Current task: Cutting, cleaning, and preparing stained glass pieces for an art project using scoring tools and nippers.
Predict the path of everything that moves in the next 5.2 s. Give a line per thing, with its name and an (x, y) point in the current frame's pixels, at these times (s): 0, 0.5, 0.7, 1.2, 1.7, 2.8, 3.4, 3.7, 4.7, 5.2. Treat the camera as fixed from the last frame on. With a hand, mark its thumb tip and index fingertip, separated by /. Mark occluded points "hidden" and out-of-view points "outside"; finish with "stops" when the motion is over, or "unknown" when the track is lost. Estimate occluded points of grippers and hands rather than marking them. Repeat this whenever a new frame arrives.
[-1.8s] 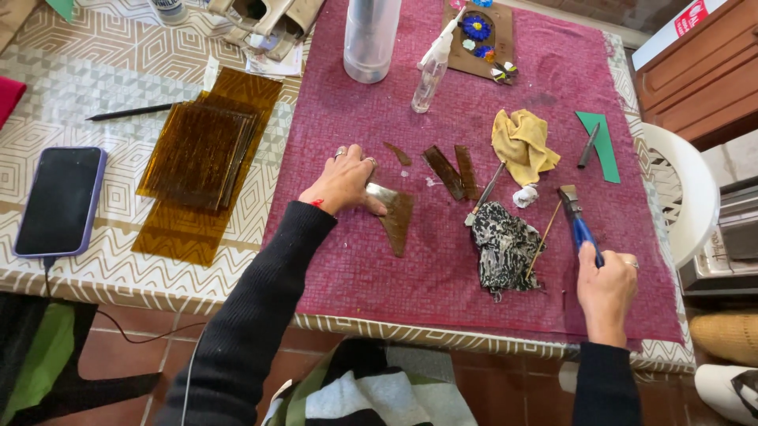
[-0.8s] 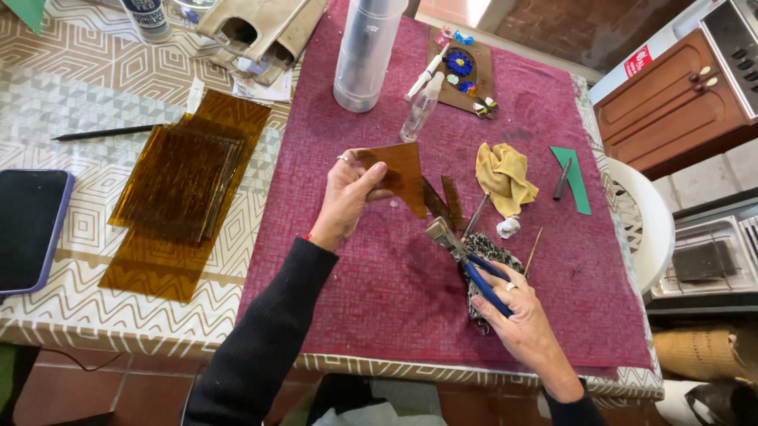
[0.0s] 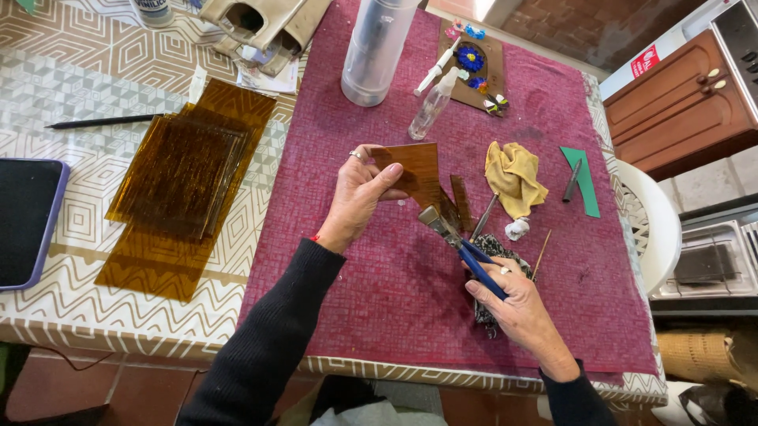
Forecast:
curved triangular amber glass piece: (416, 169) (417, 169) (416, 168) (417, 168) (418, 170) (415, 167) (400, 160) (393, 157) (393, 164) (397, 171)
large blue-handled running pliers: (462, 246) (463, 246) (462, 246) (463, 243) (462, 244) (463, 241) (475, 239) (503, 238) (518, 227) (519, 230)
left hand: (395, 164)/(389, 150) (395, 164)/(389, 151) (395, 165)/(388, 150) (395, 167)/(390, 153) (398, 167)/(390, 153) (395, 165)/(389, 152) (385, 159)/(378, 150) (376, 160)/(365, 153) (397, 178)/(380, 155) (407, 183)/(396, 167)
right hand: (468, 288)/(465, 271) (467, 286)/(468, 279) (465, 283)/(478, 281) (477, 273)/(491, 263) (477, 278)/(492, 267) (482, 277)/(495, 260) (501, 273)/(488, 239) (522, 272)/(515, 245) (524, 265)/(520, 263) (523, 268)/(519, 246)

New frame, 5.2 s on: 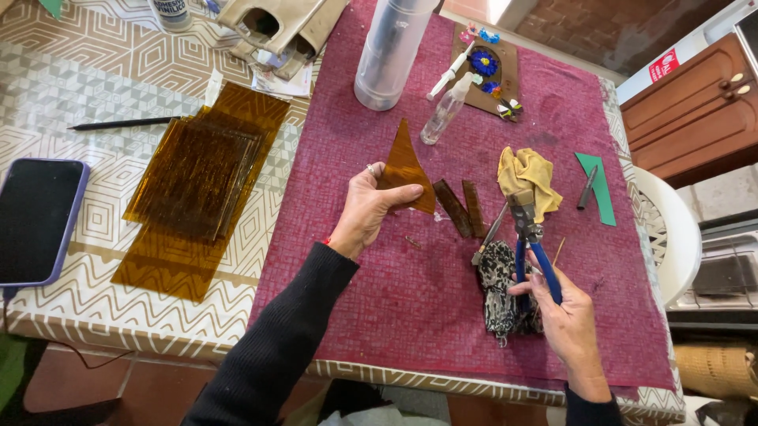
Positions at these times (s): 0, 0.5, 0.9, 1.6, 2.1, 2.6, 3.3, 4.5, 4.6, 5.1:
curved triangular amber glass piece: (405, 175) (403, 179) (403, 180) (403, 176) (352, 149) (324, 182) (333, 212) stops
large blue-handled running pliers: (528, 237) (543, 245) (585, 261) (568, 264) (554, 267) stops
beige paper tool bag: (282, 25) (282, 25) (282, 25) (282, 25) (282, 25) (282, 25) (282, 25) outside outside outside
thin amber glass sliver: (412, 241) (412, 241) (412, 241) (412, 241) (412, 241) (408, 234) (372, 214) hidden hidden (392, 208)
left hand: (414, 187)/(404, 171) (417, 193)/(411, 161) (420, 195)/(420, 172) (422, 191)/(415, 166) (350, 147)/(350, 140) (317, 171)/(307, 152) (274, 82)/(273, 76) outside outside (279, 22)/(289, 22)
right hand: (532, 275)/(529, 252) (546, 283)/(542, 262) (583, 294)/(586, 283) (563, 298)/(590, 286) (526, 275)/(531, 262) (415, 238)/(419, 235) (385, 219)/(386, 213) (390, 208)/(393, 197) (379, 182)/(377, 172) (320, 80)/(326, 87)

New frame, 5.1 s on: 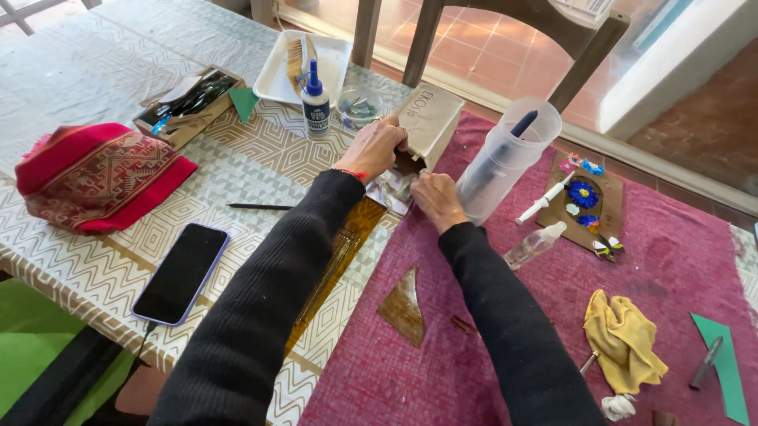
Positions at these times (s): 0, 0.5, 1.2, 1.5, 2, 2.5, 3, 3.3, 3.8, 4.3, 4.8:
curved triangular amber glass piece: (404, 308) (404, 308) (404, 308) (404, 308) (404, 308) (404, 308) (417, 304) (442, 288) (503, 315) (509, 334) (512, 340)
small blue-handled grozing pliers: hidden hidden (448, 222) (459, 242) (561, 257) (679, 411) outside outside (564, 415) (550, 397) (552, 398)
metal tweezers: hidden hidden (442, 219) (451, 240) (502, 320) (424, 238) (425, 245) stops
beige paper tool bag: (424, 124) (426, 127) (427, 182) stops
left hand: (392, 149)/(400, 150) (392, 141)/(403, 140) (422, 192)/(412, 199) (458, 230)/(464, 234) (496, 313)/(493, 263) (428, 269)/(415, 250) (426, 336)/(401, 290) (446, 300)/(446, 285) (506, 314)/(507, 298) (514, 332)/(522, 314) (517, 343)/(525, 323)
right hand: (420, 189)/(424, 196) (421, 170)/(422, 165) (479, 221)/(474, 206) (491, 269)/(495, 261) (573, 296)/(547, 298) outside outside outside outside/(552, 411) (544, 418)/(548, 389) (544, 417)/(544, 391)

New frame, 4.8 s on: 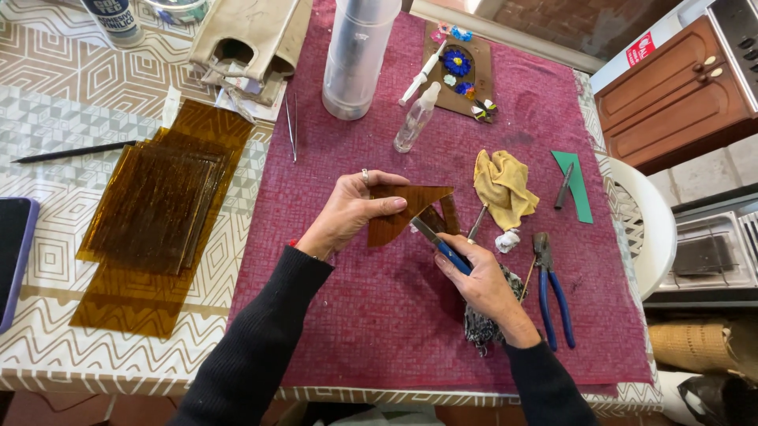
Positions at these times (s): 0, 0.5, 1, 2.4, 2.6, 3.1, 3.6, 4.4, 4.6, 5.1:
small blue-handled grozing pliers: (439, 243) (438, 250) (440, 249) (443, 252) (438, 246) (433, 246) (435, 243) (436, 244) (436, 246) (475, 222)
left hand: (402, 202)/(407, 184) (403, 203)/(407, 187) (392, 190)/(393, 179) (387, 188)/(392, 178) (390, 193)/(394, 179) (396, 203)/(401, 186) (398, 204)/(402, 187) (399, 206)/(404, 189) (399, 206)/(404, 189) (398, 198)/(395, 184)
right hand: (436, 259)/(433, 240) (437, 263)/(422, 261) (446, 263)/(418, 266) (444, 273)/(442, 255) (435, 267)/(445, 246) (429, 265)/(435, 244) (434, 260)/(435, 243) (431, 262)/(437, 244) (428, 264)/(436, 249) (462, 237)/(449, 240)

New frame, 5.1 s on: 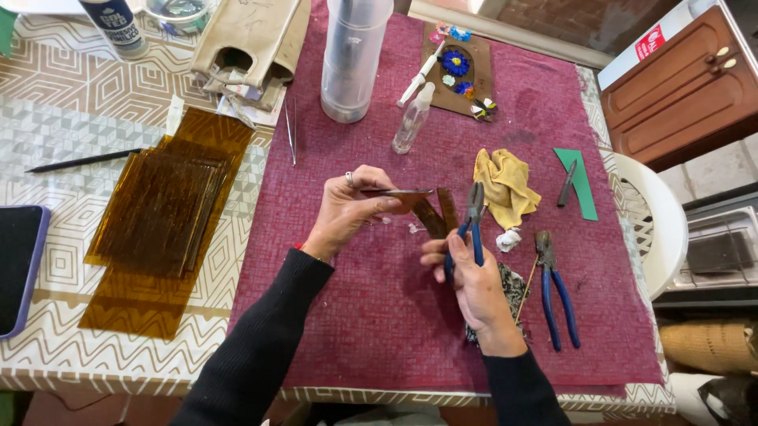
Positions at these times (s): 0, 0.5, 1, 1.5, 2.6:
curved triangular amber glass piece: (397, 198) (419, 198) (414, 187) (403, 187) (410, 197)
small blue-handled grozing pliers: (471, 221) (479, 212) (473, 211) (464, 231) (450, 235)
left hand: (395, 200)/(391, 186) (411, 225)/(418, 225) (408, 210)/(418, 186) (397, 192)/(407, 183) (401, 206)/(407, 186)
right hand: (458, 237)/(447, 240) (442, 241)/(452, 226) (421, 230)/(438, 219) (459, 244)/(462, 228) (449, 247)/(449, 228)

